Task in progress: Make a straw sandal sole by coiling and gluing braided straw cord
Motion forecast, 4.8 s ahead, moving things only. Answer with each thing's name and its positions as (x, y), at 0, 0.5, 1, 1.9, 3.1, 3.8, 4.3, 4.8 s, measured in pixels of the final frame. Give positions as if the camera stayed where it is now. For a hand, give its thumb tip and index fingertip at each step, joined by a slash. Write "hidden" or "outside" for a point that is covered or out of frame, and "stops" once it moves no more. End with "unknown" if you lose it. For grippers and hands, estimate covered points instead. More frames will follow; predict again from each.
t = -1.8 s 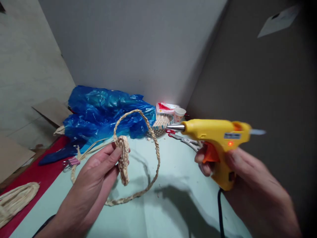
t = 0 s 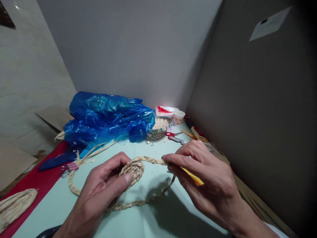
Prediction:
coiled straw sole with trailing braided cord: (130, 177) (127, 175) (126, 177) (129, 180) (127, 177) (134, 171) (137, 174) (138, 170)
left hand: (139, 169)/(135, 166) (136, 167)/(133, 164) (136, 163)/(129, 157) (139, 163)/(134, 167) (134, 164)/(128, 166) (132, 154)/(130, 156) (136, 159)/(130, 165) (124, 147)/(126, 144)
right hand: (174, 164)/(164, 164) (173, 174)/(163, 172) (161, 179)/(152, 182) (149, 182)/(140, 188) (135, 186)/(128, 187) (142, 180)/(137, 182) (147, 183)/(142, 186) (150, 178)/(144, 182)

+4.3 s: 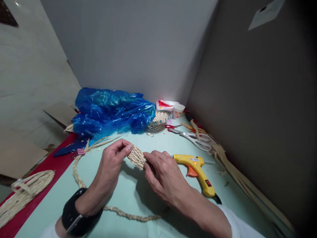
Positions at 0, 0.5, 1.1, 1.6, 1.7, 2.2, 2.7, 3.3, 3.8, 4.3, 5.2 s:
coiled straw sole with trailing braided cord: (137, 157) (138, 155) (146, 146) (141, 152) (141, 153) (141, 158) (139, 158) (138, 153) (137, 155) (140, 161) (145, 160)
left hand: (136, 144)/(132, 150) (125, 134)/(127, 133) (127, 137)/(126, 149) (139, 143)/(140, 146) (140, 145)/(139, 149) (143, 147)/(144, 141) (141, 145)/(143, 140) (136, 141)/(140, 137) (139, 146)/(142, 142) (145, 156)/(142, 150) (146, 154)/(144, 151)
right hand: (146, 166)/(142, 168) (149, 162)/(144, 165) (152, 152)/(146, 150) (150, 159)/(144, 155) (151, 159)/(144, 156) (150, 162)/(144, 163) (150, 162)/(144, 162) (140, 164)/(141, 155) (142, 164)/(140, 153) (160, 155)/(149, 155) (170, 145)/(164, 148)

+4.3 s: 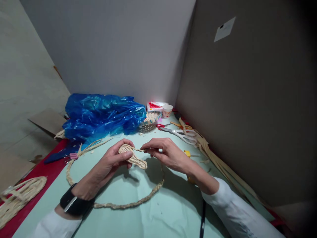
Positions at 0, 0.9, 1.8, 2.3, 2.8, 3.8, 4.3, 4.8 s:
coiled straw sole with trailing braided cord: (132, 157) (136, 156) (138, 158) (141, 153) (141, 154) (139, 157) (136, 155) (137, 154)
left hand: (136, 151)/(133, 147) (137, 150)/(136, 148) (124, 137)/(129, 136) (115, 135)/(116, 134) unknown
right hand: (150, 150)/(140, 151) (158, 140)/(153, 144) (145, 157)/(147, 176) (146, 153)/(145, 162) (146, 157)/(147, 163) (143, 161)/(146, 167) (144, 159)/(140, 164) (148, 157)/(143, 170)

